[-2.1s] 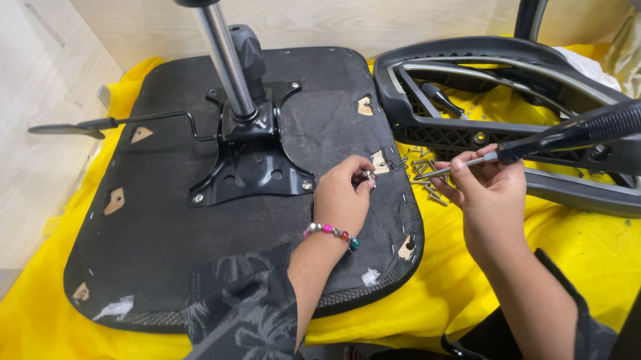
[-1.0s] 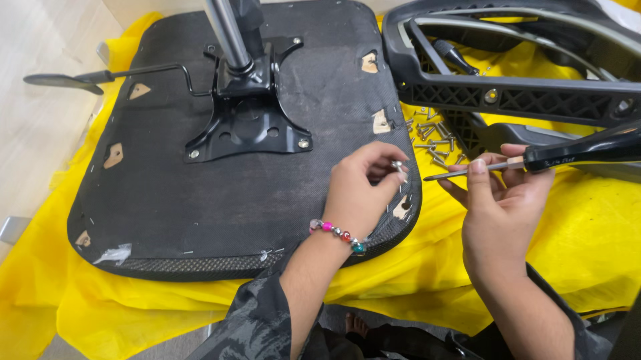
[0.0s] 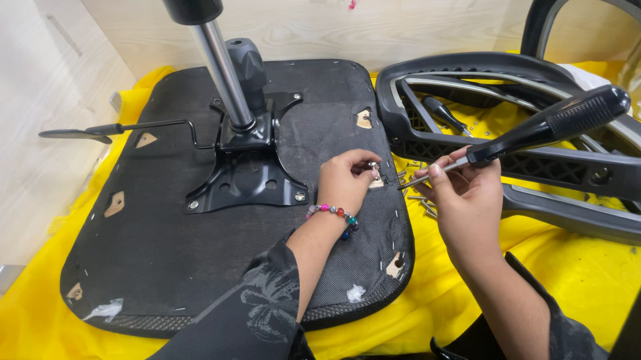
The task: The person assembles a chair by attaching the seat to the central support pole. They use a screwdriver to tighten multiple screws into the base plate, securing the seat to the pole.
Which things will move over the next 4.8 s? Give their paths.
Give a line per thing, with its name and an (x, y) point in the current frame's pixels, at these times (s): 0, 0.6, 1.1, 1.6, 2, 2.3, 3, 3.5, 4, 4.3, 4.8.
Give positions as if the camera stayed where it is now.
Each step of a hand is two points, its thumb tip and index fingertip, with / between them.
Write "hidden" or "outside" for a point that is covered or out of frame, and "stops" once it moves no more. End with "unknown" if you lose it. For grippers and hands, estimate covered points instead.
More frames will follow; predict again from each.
large black-handled screwdriver: (511, 143) (454, 75) (435, 90) (418, 90) (419, 90) (420, 95) (401, 83) (417, 92) (398, 78) (400, 94) (415, 84)
left hand: (375, 172)/(379, 160) (385, 178)/(389, 165) (388, 178)/(385, 168) (385, 175)/(385, 166) (389, 172)/(384, 159) (386, 169)/(382, 162) (388, 176)/(378, 161) (386, 171)/(379, 164) (387, 171)/(383, 163) (387, 170)/(380, 164) (392, 176)/(377, 161)
right hand: (434, 167)/(454, 157) (408, 130)/(422, 110) (398, 145)/(406, 126) (391, 146)/(399, 131) (391, 145)/(402, 129) (383, 144)/(402, 131) (387, 116)/(392, 97) (384, 115)/(407, 91) (379, 112)/(383, 95) (371, 113)/(389, 93) (402, 96)/(394, 101)

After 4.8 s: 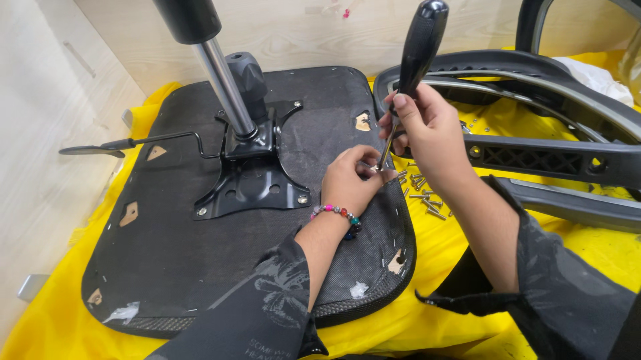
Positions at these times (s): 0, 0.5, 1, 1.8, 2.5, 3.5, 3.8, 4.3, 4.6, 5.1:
large black-handled screwdriver: (409, 83) (381, 95) (388, 104) (411, 100) (404, 100) (386, 94) (388, 93) (390, 99) (391, 104) (395, 100)
right hand: (396, 95)/(389, 100) (369, 111)/(382, 96) (369, 118)/(392, 113) (380, 110)/(392, 106) (377, 118)/(395, 105) (372, 111)/(366, 107) (377, 118)/(383, 103) (383, 116)/(383, 108) (369, 121)/(380, 109) (372, 118)/(395, 114)

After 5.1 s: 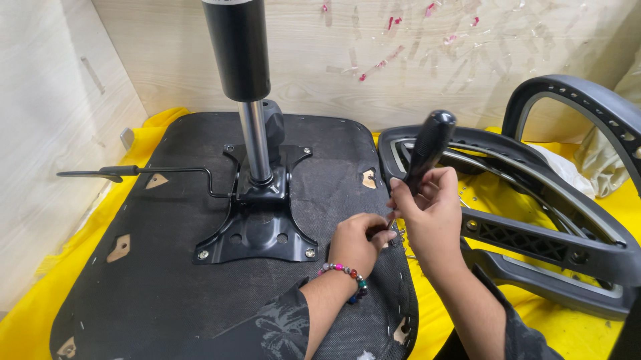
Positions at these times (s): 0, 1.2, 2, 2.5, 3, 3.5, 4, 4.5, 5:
large black-handled screwdriver: (418, 170) (407, 169) (413, 169) (413, 171) (405, 179) (410, 187) (414, 176) (411, 176) (404, 174)
left hand: (393, 234)/(386, 226) (400, 235)/(388, 227) (400, 219)/(394, 213) (402, 222)/(400, 212) (399, 214)/(398, 208) (393, 215)/(399, 210) (402, 210)/(401, 202) (399, 205)/(405, 198) (403, 206)/(396, 198)
right hand: (395, 183)/(415, 181) (389, 187)/(403, 179) (396, 184)/(410, 172) (401, 194)/(403, 172) (402, 193)/(400, 160) (388, 193)/(409, 171) (396, 190)/(421, 172) (405, 191)/(402, 168) (405, 186)/(401, 154)

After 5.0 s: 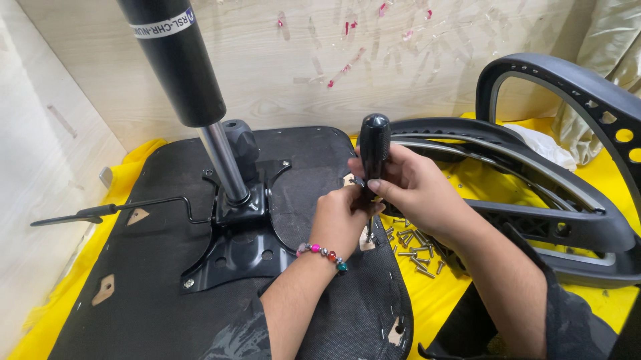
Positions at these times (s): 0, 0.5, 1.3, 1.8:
large black-handled screwdriver: (373, 172) (385, 177) (386, 177) (376, 178)
left hand: (377, 203)/(371, 196) (384, 205)/(384, 193) (380, 205)/(384, 195) (374, 206)/(377, 201)
right hand: (372, 184)/(364, 153) (370, 193)/(375, 165) stops

